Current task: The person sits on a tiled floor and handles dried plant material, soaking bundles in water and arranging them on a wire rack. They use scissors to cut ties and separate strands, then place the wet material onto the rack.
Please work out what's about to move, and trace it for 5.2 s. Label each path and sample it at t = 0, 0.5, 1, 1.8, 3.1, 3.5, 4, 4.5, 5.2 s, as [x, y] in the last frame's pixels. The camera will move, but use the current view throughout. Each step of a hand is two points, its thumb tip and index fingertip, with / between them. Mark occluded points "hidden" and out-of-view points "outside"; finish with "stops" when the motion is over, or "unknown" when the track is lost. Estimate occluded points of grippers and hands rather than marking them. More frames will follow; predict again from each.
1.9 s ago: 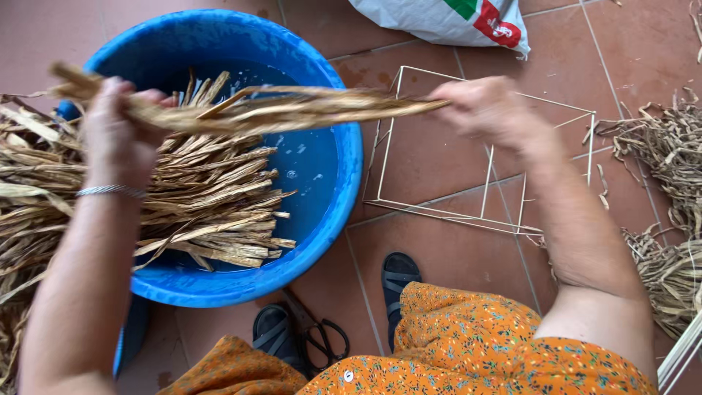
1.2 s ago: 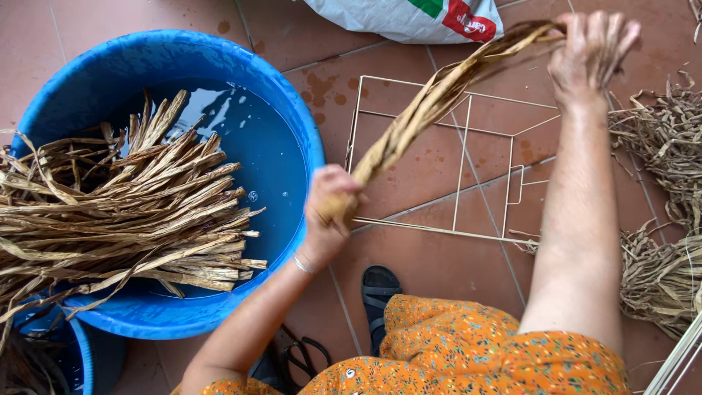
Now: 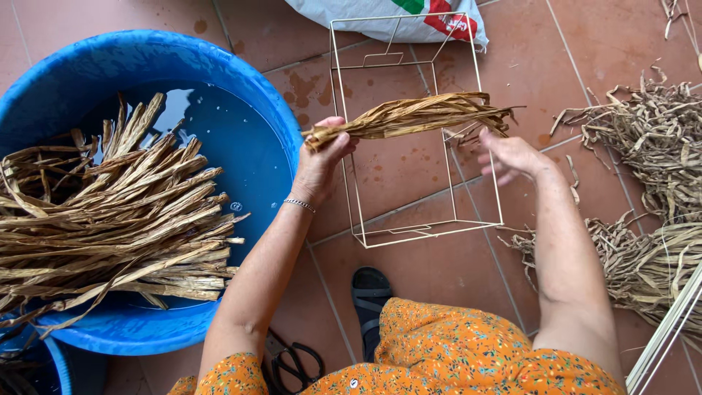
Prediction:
bundle of wet dried stalks: [406, 115] [423, 92] [392, 72] stops
white wire box frame: [415, 137] [402, 115] stops
bundle of wet dried stalks: hidden hidden hidden hidden [258, 154] [260, 181] [236, 215] [237, 194] [242, 176]
left hand: [345, 136]/[340, 121] [317, 95]/[325, 102] [325, 101]/[327, 108] [203, 208]/[204, 204] [240, 180]/[241, 195] [218, 235]/[217, 243] [182, 271]/[178, 269] [192, 158]/[187, 155] [222, 164]/[229, 168]
right hand: [486, 133]/[481, 151] [503, 67]/[491, 70] [515, 71]/[479, 96] [291, 157]/[303, 147] [280, 84]/[271, 92] [293, 85]/[286, 89] [265, 115]/[269, 129] [199, 126]/[195, 129] [239, 106]/[233, 112]

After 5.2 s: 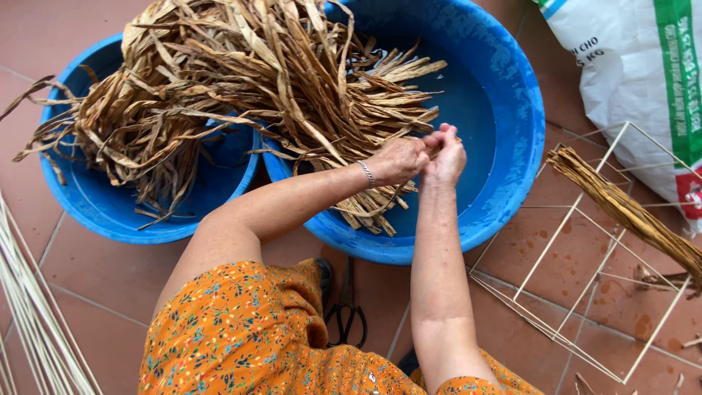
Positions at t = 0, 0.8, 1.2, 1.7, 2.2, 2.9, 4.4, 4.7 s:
bundle of wet dried stalks: [417, 173] [412, 185] [414, 202] [423, 216] [429, 190] [423, 191] [498, 171] [498, 169]
left hand: [423, 158]/[419, 162] [331, 188]/[326, 186] [336, 185]/[331, 186] [399, 139]/[401, 135] [419, 166]/[418, 167] [450, 149]/[446, 153] [360, 195]/[354, 194] [329, 199]/[325, 196]
right hand: [462, 125]/[452, 125] [504, 140]/[497, 139] [464, 145]/[459, 148] [447, 155]/[447, 161] [459, 140]/[459, 141] [464, 137]/[456, 134] [655, 112]/[641, 110] [636, 102]/[620, 104]

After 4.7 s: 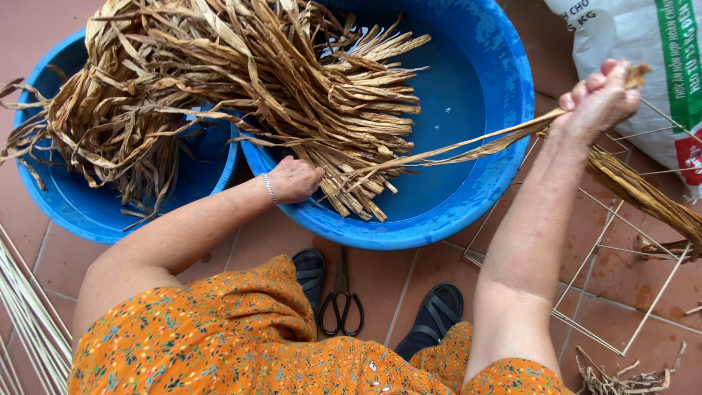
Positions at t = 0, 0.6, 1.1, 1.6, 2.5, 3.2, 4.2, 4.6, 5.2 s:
bundle of wet dried stalks: [488, 143] [425, 188] [432, 159] [435, 151] [489, 146] [421, 185] [422, 159] [391, 154] [417, 144]
left hand: [317, 185]/[313, 182] [380, 135]/[382, 133] [429, 117]/[429, 126] [454, 120]/[451, 118] [352, 176]/[345, 176] [370, 132]/[370, 125] [423, 127]/[427, 127] [398, 136]/[394, 145] [375, 156]/[364, 164]
right hand: [628, 60]/[611, 64] [428, 137]/[425, 142] [444, 101]/[435, 103] [477, 98]/[473, 98] [644, 92]/[629, 95] [431, 124]/[435, 132] [433, 119]/[425, 112] [409, 121]/[396, 122] [509, 100]/[489, 99]

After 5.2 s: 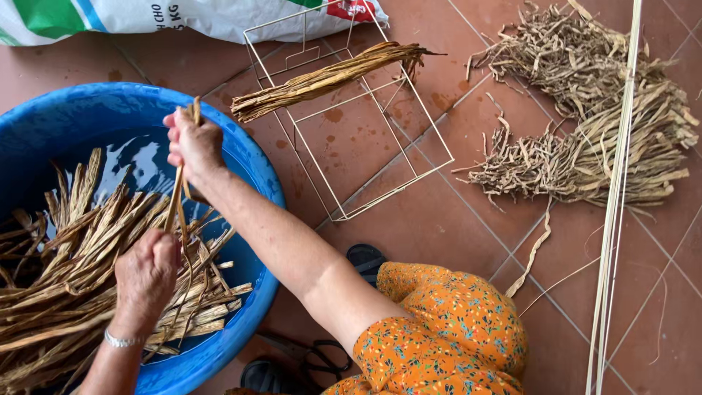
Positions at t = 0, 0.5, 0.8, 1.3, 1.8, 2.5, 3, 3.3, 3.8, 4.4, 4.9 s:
bundle of wet dried stalks: [178, 197] [223, 176] [230, 162] [261, 213] [220, 192] [202, 172] [199, 137] [208, 129] [225, 94] [231, 140] [237, 183]
left hand: [166, 242]/[172, 255] [170, 307]/[175, 308] [177, 312]/[176, 312] [164, 225]/[165, 221] [167, 184]/[179, 190] [172, 157]/[186, 166] [187, 213]/[186, 224] [178, 254]/[179, 259] [147, 270]/[155, 264] [104, 320]/[113, 305] [162, 266]/[163, 265]
right hand: [180, 102]/[170, 117] [248, 35]/[240, 51] [232, 23]/[235, 41] [206, 177]/[211, 173] [180, 150]/[178, 154] [176, 114]/[168, 122] [213, 25]/[205, 35] outside/[228, 8] outside [180, 78]/[183, 81] [181, 125]/[179, 126]

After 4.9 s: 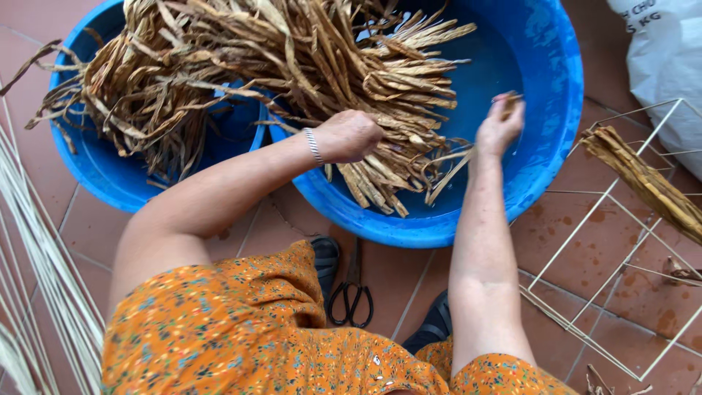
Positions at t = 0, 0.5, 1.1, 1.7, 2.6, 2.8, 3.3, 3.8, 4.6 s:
bundle of wet dried stalks: [458, 165] [454, 179] [469, 138] [504, 121] [564, 141] [531, 143] [450, 178] [448, 143] [488, 127]
left hand: [369, 145]/[368, 144] [419, 110]/[419, 107] [488, 97]/[493, 98] [452, 131]/[446, 133] [347, 166]/[342, 161] [343, 166]/[341, 162] [395, 127]/[395, 126] [432, 110]/[431, 116] [425, 136]/[419, 147]
right hand: [499, 94]/[497, 93] [479, 118]/[481, 123] [502, 90]/[487, 87] [608, 71]/[588, 73] outside [612, 73]/[599, 79] [475, 121]/[476, 123] [464, 88]/[456, 88] [571, 83]/[559, 86]

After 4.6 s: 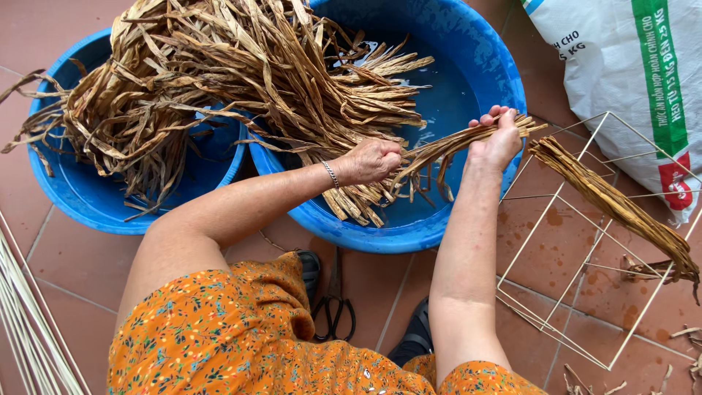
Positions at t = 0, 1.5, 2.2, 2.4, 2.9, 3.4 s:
bundle of wet dried stalks: [450, 146] [438, 173] [428, 129] [421, 119] [376, 78] [388, 54]
left hand: [393, 155]/[389, 166] [332, 197]/[351, 181] [438, 117]/[443, 95] [433, 103]/[438, 91] [331, 0]/[335, 12] outside
right hand: [517, 107]/[507, 109] [448, 133]/[451, 127] [418, 90]/[418, 59] [413, 96]/[423, 51] [399, 129]/[397, 129] [453, 112]/[443, 120]

